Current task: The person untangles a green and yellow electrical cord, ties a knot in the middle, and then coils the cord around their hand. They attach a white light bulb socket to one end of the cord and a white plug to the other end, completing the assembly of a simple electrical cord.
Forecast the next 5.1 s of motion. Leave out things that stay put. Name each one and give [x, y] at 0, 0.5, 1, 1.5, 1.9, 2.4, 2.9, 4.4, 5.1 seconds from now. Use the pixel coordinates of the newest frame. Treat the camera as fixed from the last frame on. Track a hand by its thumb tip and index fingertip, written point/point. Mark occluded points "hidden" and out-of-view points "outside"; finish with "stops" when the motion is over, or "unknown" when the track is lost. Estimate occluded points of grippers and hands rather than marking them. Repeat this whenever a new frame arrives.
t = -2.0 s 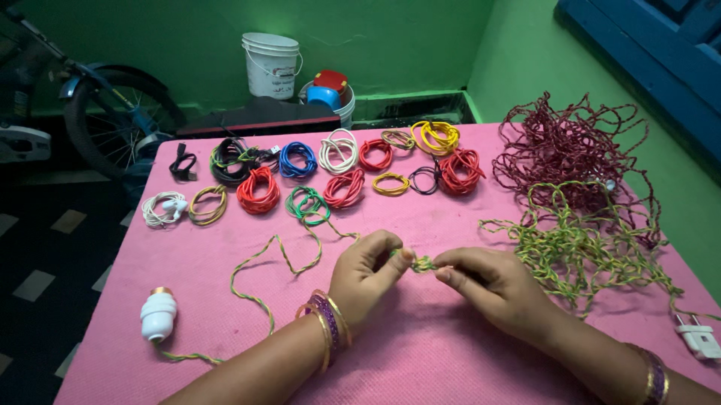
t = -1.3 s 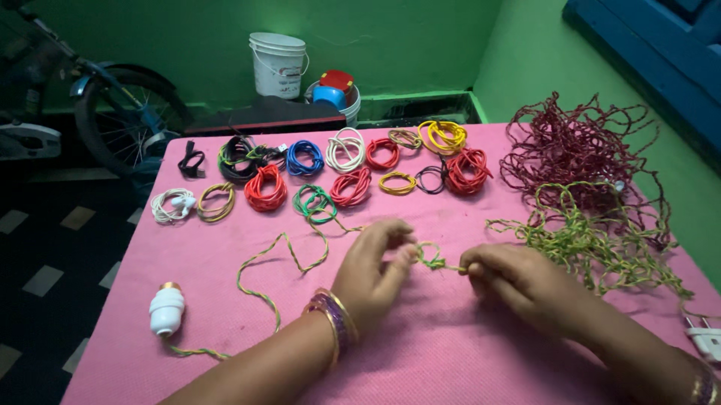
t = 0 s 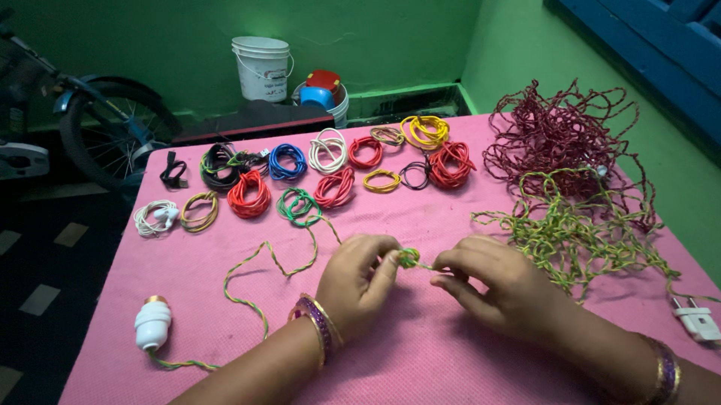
green and yellow twisted electrical cord: [545, 231] [551, 222] [521, 254] [553, 223] [543, 228] stops
left hand: [394, 260]/[396, 251] [374, 244]/[372, 241] [379, 248]/[375, 247] [397, 256]/[395, 248] [407, 268]/[408, 258] [410, 270]/[411, 247] [406, 265]/[405, 257] [416, 279]/[421, 261] [396, 262]/[399, 239]
right hand: [437, 284]/[438, 270] [463, 250]/[460, 241] [502, 227]/[499, 212] [454, 265]/[452, 223] [446, 272]/[441, 250] [437, 279]/[430, 264] [454, 255]/[445, 247] [441, 277]/[428, 256] [441, 261]/[439, 253]

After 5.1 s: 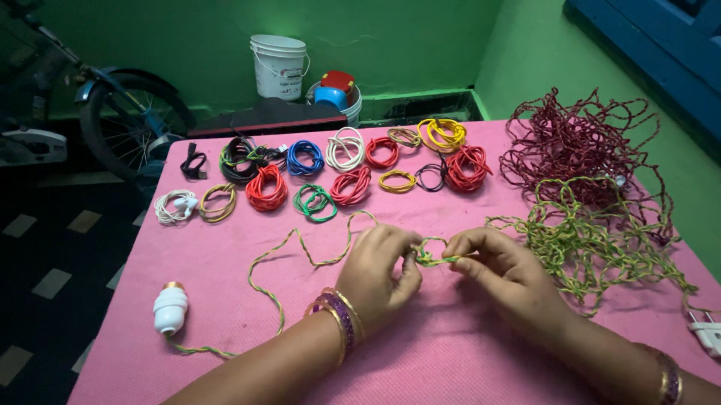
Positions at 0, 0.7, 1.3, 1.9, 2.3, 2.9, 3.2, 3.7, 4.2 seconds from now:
green and yellow twisted electrical cord: [561, 239] [558, 236] [566, 238] [565, 233] [539, 237] [551, 241] [552, 239] [555, 239] [557, 240]
left hand: [412, 262]/[417, 240] [408, 258]/[411, 244] [414, 265]/[418, 252] [417, 278]/[424, 260] [398, 255]/[402, 240] [419, 277]/[425, 253] [421, 277]/[424, 266] [421, 269]/[415, 266] [423, 276]/[437, 258]
right hand: [457, 263]/[455, 255] [468, 274]/[460, 258] [472, 278]/[467, 254] [461, 281]/[444, 260] [540, 191]/[533, 187] [430, 303]/[420, 267] [448, 294]/[439, 272] [442, 293]/[439, 274] [458, 283]/[446, 260]

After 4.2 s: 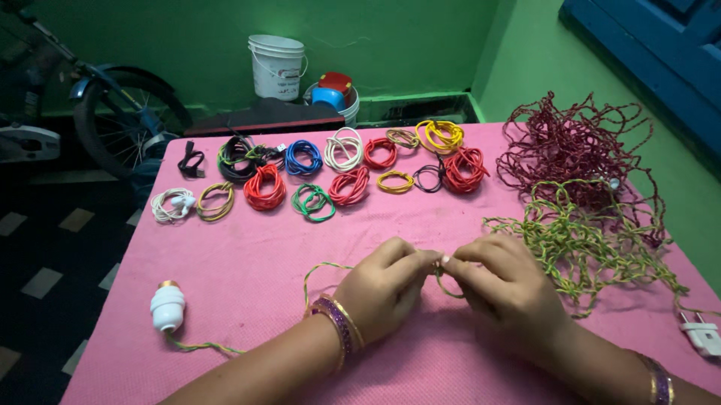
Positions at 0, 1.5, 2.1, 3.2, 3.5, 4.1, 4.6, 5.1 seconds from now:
green and yellow twisted electrical cord: [558, 241] [556, 235] [567, 233] [524, 229] [553, 233] [585, 243] [564, 239] [590, 234]
white light bulb socket: [167, 307] [167, 307] [167, 307] [167, 307] [204, 302] [219, 307] [437, 296] [442, 280]
left hand: [423, 275]/[437, 258] [427, 268]/[425, 255] [443, 274]/[436, 262] [388, 223]/[387, 218] [382, 215]/[381, 213] [434, 271]/[435, 261] [407, 252]/[408, 238] [425, 273]/[421, 259]
right hand: [458, 283]/[446, 260] [463, 293]/[450, 277] [479, 259]/[479, 254] [545, 230]/[552, 226] [645, 165]/[658, 160] [460, 279]/[459, 256] [719, 142]/[717, 144] [490, 311]/[463, 290]

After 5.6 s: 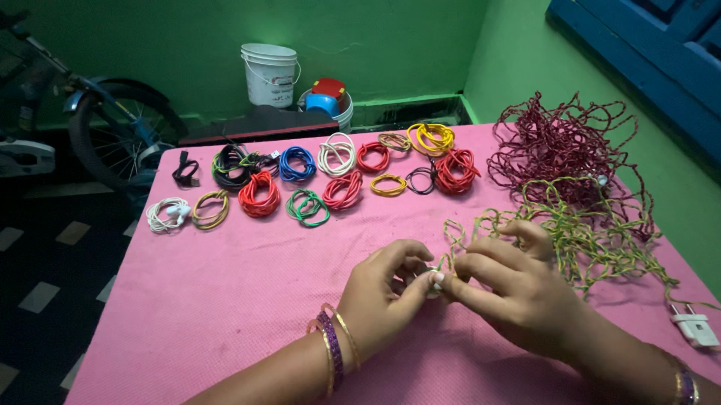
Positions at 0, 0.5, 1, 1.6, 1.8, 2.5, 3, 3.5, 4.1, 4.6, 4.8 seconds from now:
green and yellow twisted electrical cord: [562, 234] [558, 233] [550, 233] [551, 232] [551, 232] [552, 233] [553, 234] [553, 234] [555, 234] [533, 247] [541, 242]
white light bulb socket: [433, 281] [438, 276] [438, 272] [439, 279] [435, 277] [441, 266] [438, 275] [441, 273] [445, 283] [604, 198] [672, 220]
left hand: [429, 277]/[425, 259] [428, 283]/[433, 264] [442, 291]/[444, 256] [445, 297]/[443, 274] [440, 294]/[437, 267] [440, 286]/[437, 256] [443, 296]/[437, 244] [437, 294]/[443, 257] [446, 310]/[441, 254] [450, 308]/[456, 268] [427, 265]/[432, 252]
right hand: [456, 298]/[439, 279] [474, 294]/[453, 269] [455, 289]/[447, 265] [461, 289]/[457, 279] [463, 289]/[451, 278] [461, 285]/[457, 268] [459, 292]/[457, 278] [460, 285]/[461, 274] [465, 287]/[462, 272] [664, 210]/[639, 209] outside/[682, 221]

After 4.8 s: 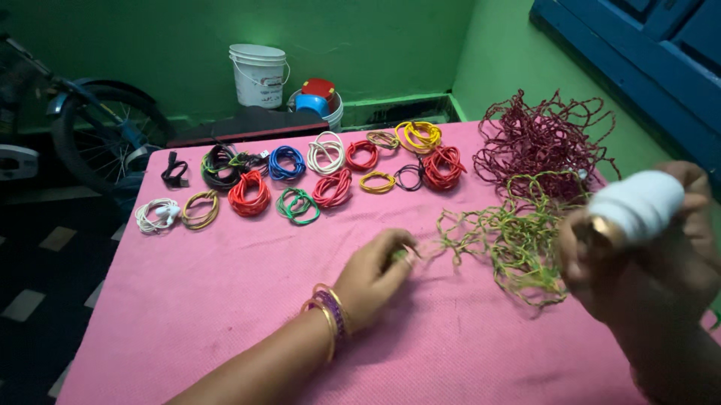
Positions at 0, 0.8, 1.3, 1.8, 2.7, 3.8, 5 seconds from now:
green and yellow twisted electrical cord: [522, 236] [536, 236] [539, 235] [563, 231] [542, 228] [534, 229] [536, 231]
left hand: [414, 261]/[418, 249] [373, 232]/[377, 215] [397, 282]/[419, 228] [405, 255]/[411, 242] [404, 256]/[412, 248] [406, 269]/[418, 265] [402, 275]/[416, 258]
right hand: [695, 206]/[651, 213] [465, 366]/[458, 343] [438, 276]/[442, 222] [478, 227]/[468, 218] [462, 242]/[451, 234] [444, 278]/[431, 260] [440, 281]/[435, 271]

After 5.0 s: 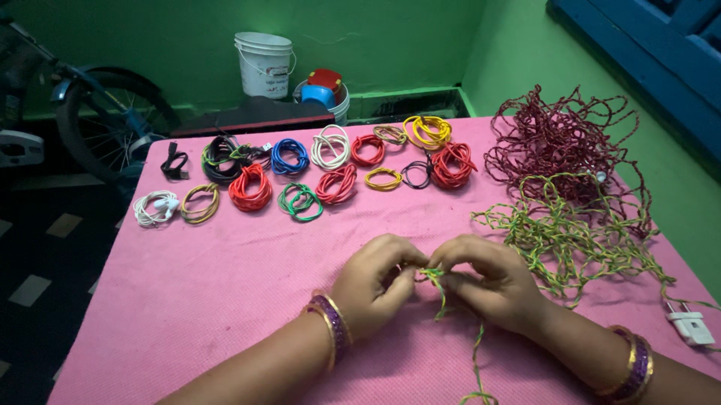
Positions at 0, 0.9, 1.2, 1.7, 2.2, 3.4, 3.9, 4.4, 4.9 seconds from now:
left hand: [408, 275]/[423, 259] [384, 251]/[400, 230] [392, 261]/[401, 223] [378, 237]/[380, 232] [396, 266]/[405, 229] [330, 207]/[329, 197] [396, 269]/[412, 256] [393, 279]/[414, 241] [346, 212]/[346, 202]
right hand: [446, 282]/[442, 272] [429, 292]/[429, 268] [432, 293]/[426, 277] [439, 283]/[438, 273] [443, 284]/[438, 276] [443, 297]/[442, 291] [440, 289]/[437, 288] [446, 281]/[440, 279] [443, 282]/[440, 276]

